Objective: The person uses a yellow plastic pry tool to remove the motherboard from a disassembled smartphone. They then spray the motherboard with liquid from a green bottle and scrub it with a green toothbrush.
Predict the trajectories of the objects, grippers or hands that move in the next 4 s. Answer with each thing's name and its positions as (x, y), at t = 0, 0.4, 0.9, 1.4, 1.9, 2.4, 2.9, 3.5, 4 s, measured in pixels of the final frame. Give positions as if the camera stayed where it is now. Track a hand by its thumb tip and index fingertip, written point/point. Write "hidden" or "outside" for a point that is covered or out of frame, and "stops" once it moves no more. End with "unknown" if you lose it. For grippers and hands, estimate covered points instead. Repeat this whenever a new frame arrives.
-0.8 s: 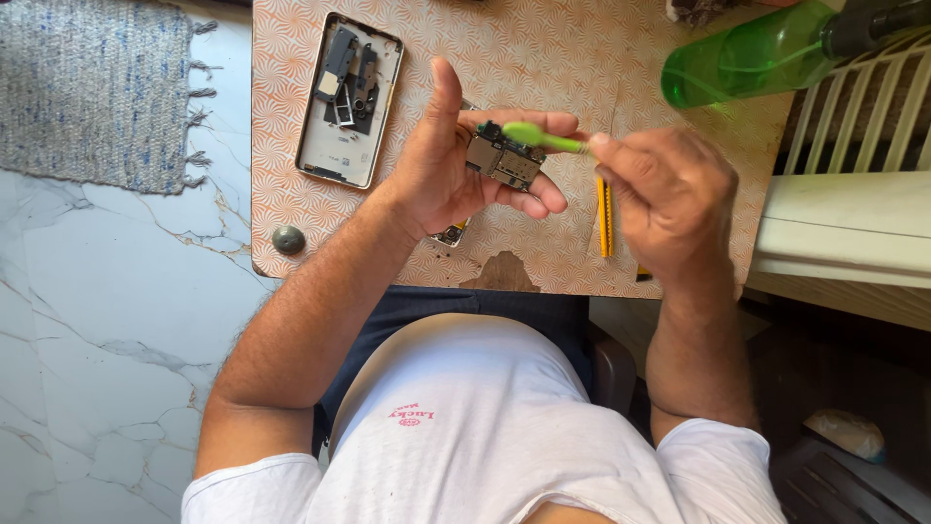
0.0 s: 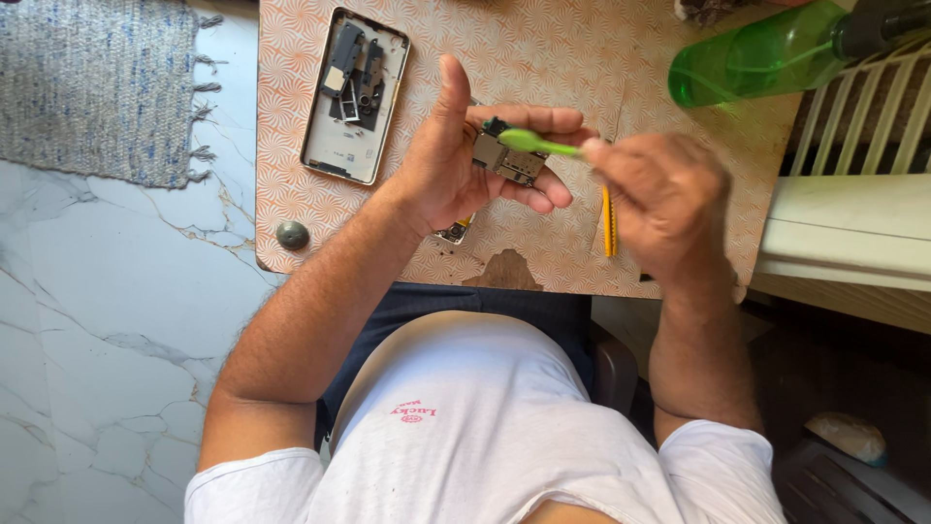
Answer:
green toothbrush: (557, 147) (570, 140) (580, 137) (605, 134) (580, 138) (583, 130) (562, 144) stops
left hand: (433, 53)/(574, 115) (432, 59)/(572, 108) (430, 55)/(570, 104) (424, 54)/(571, 112) (431, 63)/(573, 112) (418, 50)/(574, 121) (438, 65)/(575, 121) (439, 62)/(574, 120) (449, 75)/(574, 125)
right hand: (588, 159)/(592, 144) (594, 164)/(597, 144) (609, 155)/(610, 141) (635, 158)/(639, 140) (604, 163)/(609, 143) (614, 156)/(621, 135) (593, 161)/(594, 147) stops

